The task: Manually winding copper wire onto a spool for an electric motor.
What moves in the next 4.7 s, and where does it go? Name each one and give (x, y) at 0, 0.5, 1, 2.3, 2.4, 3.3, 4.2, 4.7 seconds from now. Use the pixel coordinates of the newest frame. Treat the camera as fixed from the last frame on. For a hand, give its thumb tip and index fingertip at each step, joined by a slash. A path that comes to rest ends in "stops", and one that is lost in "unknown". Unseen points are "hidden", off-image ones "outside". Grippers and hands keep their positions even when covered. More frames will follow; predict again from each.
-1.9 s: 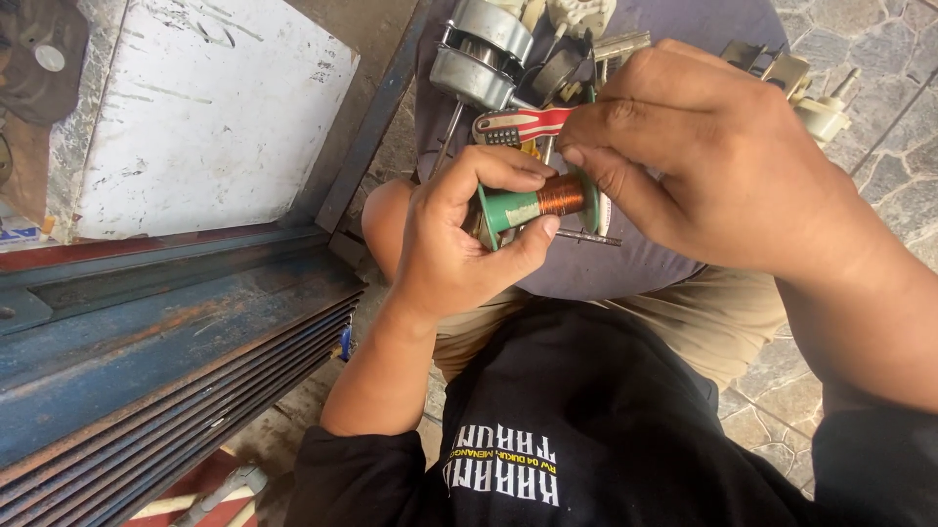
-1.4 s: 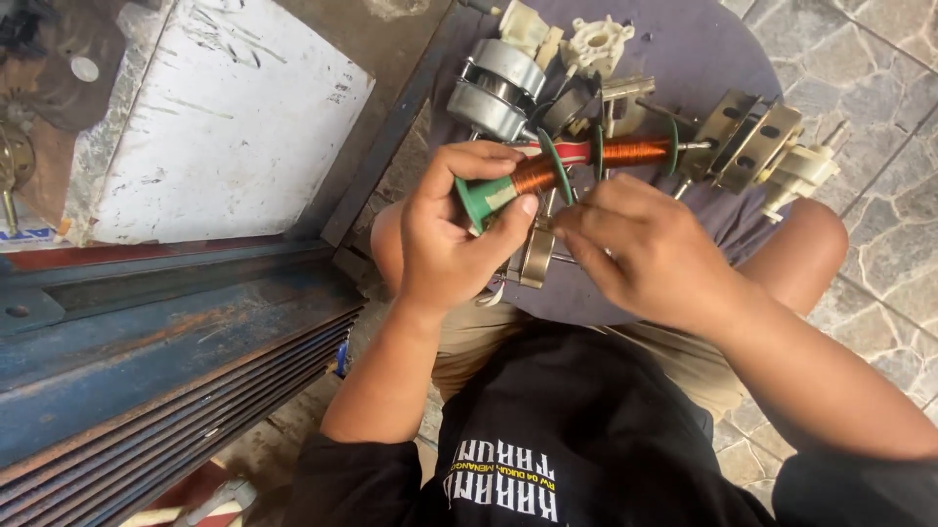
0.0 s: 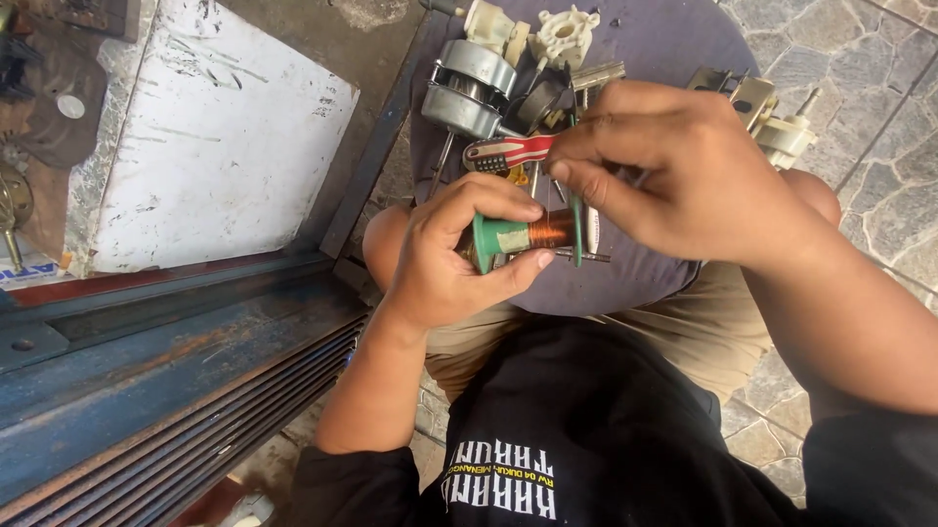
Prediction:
green spool with copper wire and tape: (529, 236) (519, 201) (535, 231) (531, 222) (537, 227) (501, 204) (536, 245) (539, 254)
left hand: (550, 253)/(529, 218) (536, 214)/(522, 185) (551, 249)/(538, 217) (547, 237)/(531, 209) (550, 242)/(538, 214) (515, 218)/(497, 189) (550, 252)/(540, 230) (554, 267)/(545, 242)
right hand: (558, 171)/(550, 161) (563, 223)/(559, 214) (567, 183)/(555, 171) (562, 192)/(554, 183) (564, 192)/(556, 180) (538, 235)/(536, 232) (561, 194)/(557, 191) (561, 179)/(556, 170)

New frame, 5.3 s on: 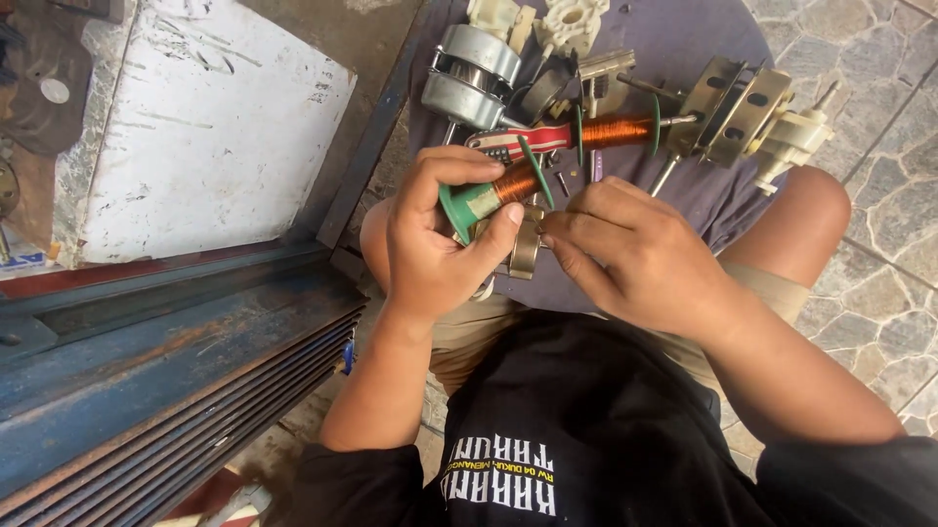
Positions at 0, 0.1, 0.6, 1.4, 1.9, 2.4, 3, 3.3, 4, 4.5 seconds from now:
green spool with copper wire and tape: (498, 192) (499, 199) (527, 203) (546, 235) (499, 187) (562, 260) (521, 204) (540, 207) (562, 245) (516, 214)
left hand: (512, 203)/(490, 177) (516, 211)/(494, 183) (534, 219)/(521, 188) (557, 249)/(548, 221) (507, 202)/(475, 180) (565, 276)/(550, 251) (526, 222)/(498, 199) (539, 222)/(526, 202) (562, 255)/(551, 241) (516, 233)/(493, 208)
right hand: (553, 240)/(543, 229) (553, 248)/(544, 237) (560, 239)/(560, 234) (573, 186)/(566, 180) (548, 226)/(540, 222) (573, 232)/(561, 219) (546, 249)/(543, 239) (573, 241)/(569, 231) (575, 193)/(566, 184) (552, 228)/(532, 220)

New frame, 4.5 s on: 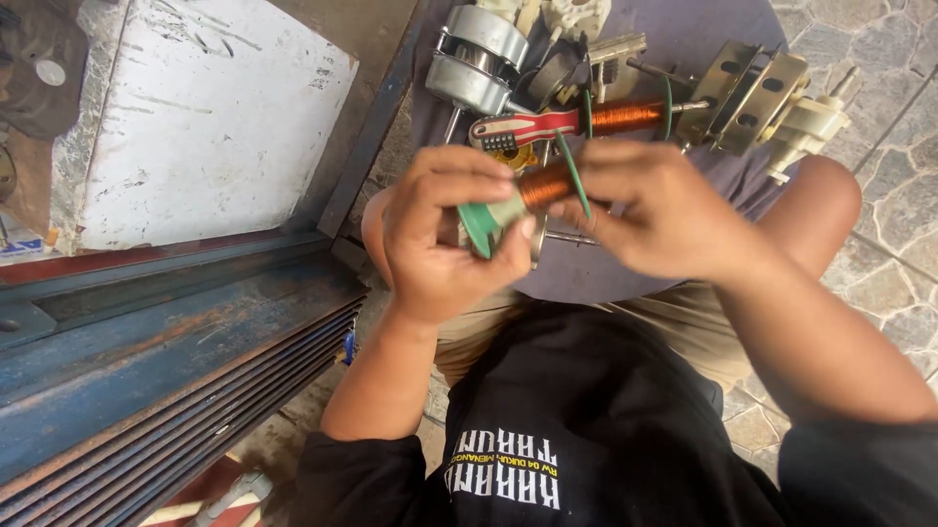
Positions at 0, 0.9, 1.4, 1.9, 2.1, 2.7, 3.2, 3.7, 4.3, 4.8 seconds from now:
green spool with copper wire and tape: (523, 198) (540, 200) (561, 210) (515, 156) (523, 157) (555, 182) (564, 199) (571, 228) (532, 174) (573, 228)
left hand: (523, 218)/(500, 191) (538, 219)/(521, 190) (555, 218)/(545, 198) (503, 163)/(491, 137) (522, 174)/(500, 134) (544, 203)/(531, 174) (555, 216)/(543, 187) (565, 243)/(549, 216) (529, 192)/(506, 168) (565, 246)/(553, 219)
right hand: (559, 214)/(538, 205) (584, 201)/(545, 197) (589, 165)/(579, 154) (548, 195)/(540, 193) (556, 197)/(553, 197) (584, 187)/(580, 184) (591, 170)/(571, 168) (574, 141)/(576, 136) (560, 234)/(563, 230) (580, 154)/(578, 141)

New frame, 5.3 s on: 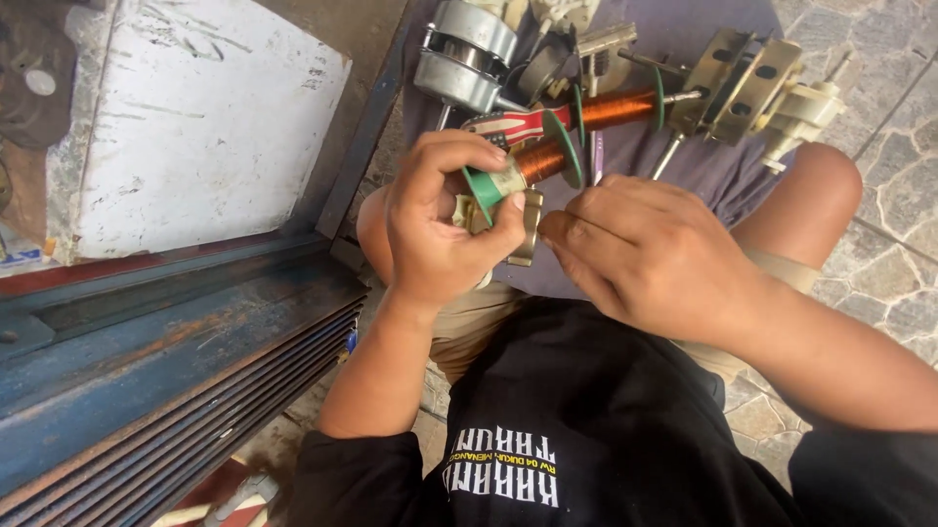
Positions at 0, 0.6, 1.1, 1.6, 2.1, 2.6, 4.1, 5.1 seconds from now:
green spool with copper wire and tape: (520, 170) (539, 227) (567, 233) (541, 223) (555, 196) (581, 207) (546, 208) (534, 144)
left hand: (515, 192)/(495, 168) (534, 246)/(511, 219) (558, 248)/(549, 225) (529, 241)/(521, 207) (539, 215)/(536, 170) (560, 236)/(549, 160) (523, 265)/(499, 171) (519, 203)/(484, 126)
right hand: (550, 235)/(566, 237) (549, 207)/(542, 200) (572, 195)/(571, 188) (542, 179)/(540, 185) (579, 193)/(583, 202) (592, 161)/(577, 150) (559, 159)/(553, 167) (553, 237)/(543, 224)

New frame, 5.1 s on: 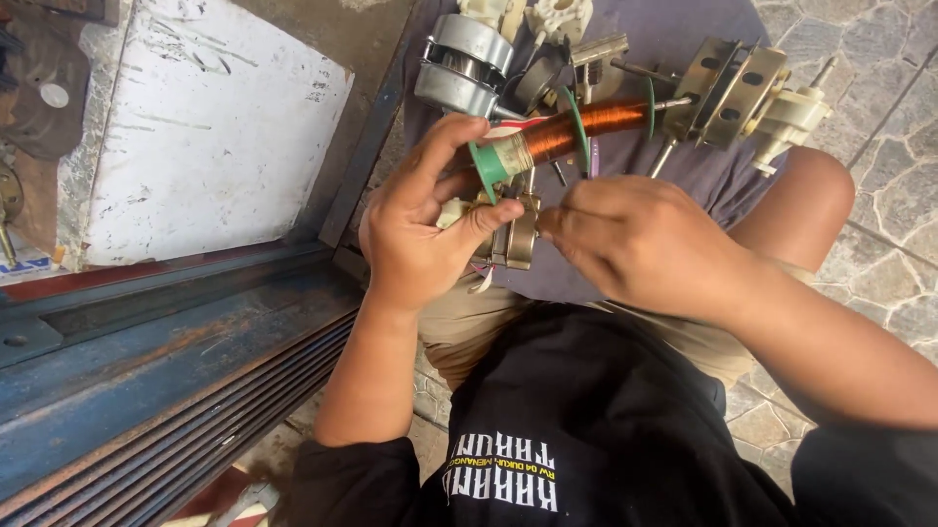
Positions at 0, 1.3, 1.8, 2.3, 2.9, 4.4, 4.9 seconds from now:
green spool with copper wire and tape: (529, 148) (585, 225) (546, 157) (572, 207) (572, 198) (526, 162) (539, 168)
left hand: (516, 206)/(480, 131) (554, 280)/(543, 186) (528, 214)/(498, 135) (542, 270)/(521, 174) (557, 254)/(537, 168) (521, 218)/(487, 157) (534, 229)/(498, 156)
right hand: (550, 239)/(540, 226) (576, 126)/(574, 114) (557, 235)/(557, 231) (559, 192)/(547, 153) (587, 161)/(591, 171) (559, 246)/(549, 235) (559, 252)/(549, 238)

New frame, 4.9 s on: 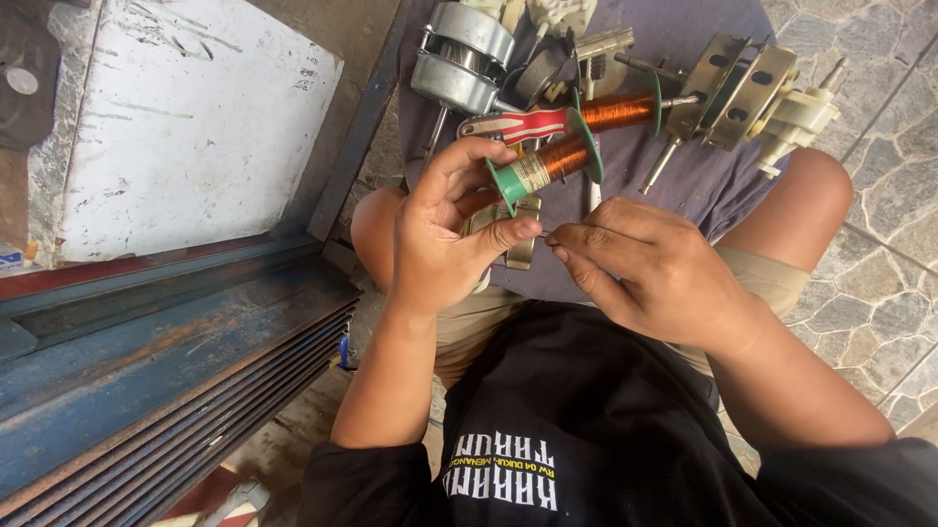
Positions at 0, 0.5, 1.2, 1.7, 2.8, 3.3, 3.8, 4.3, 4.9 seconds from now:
green spool with copper wire and tape: (544, 165) (546, 168) (593, 214) (595, 236) (546, 175) (592, 236) (540, 159) (558, 207) (587, 206)
left hand: (536, 228)/(501, 152) (541, 233)/(497, 139) (573, 263)/(560, 172) (558, 294)/(544, 189) (520, 234)/(482, 144) (557, 292)/(548, 194) (521, 220)/(483, 140) (525, 267)/(505, 167) (556, 266)/(538, 166)
right hand: (562, 253)/(552, 238) (561, 253)/(557, 240) (633, 162)/(617, 168) (581, 131)/(577, 123) (556, 216)/(546, 222) (583, 128)/(579, 127) (572, 243)/(575, 247) (554, 193)/(551, 157) (599, 142)/(594, 140)

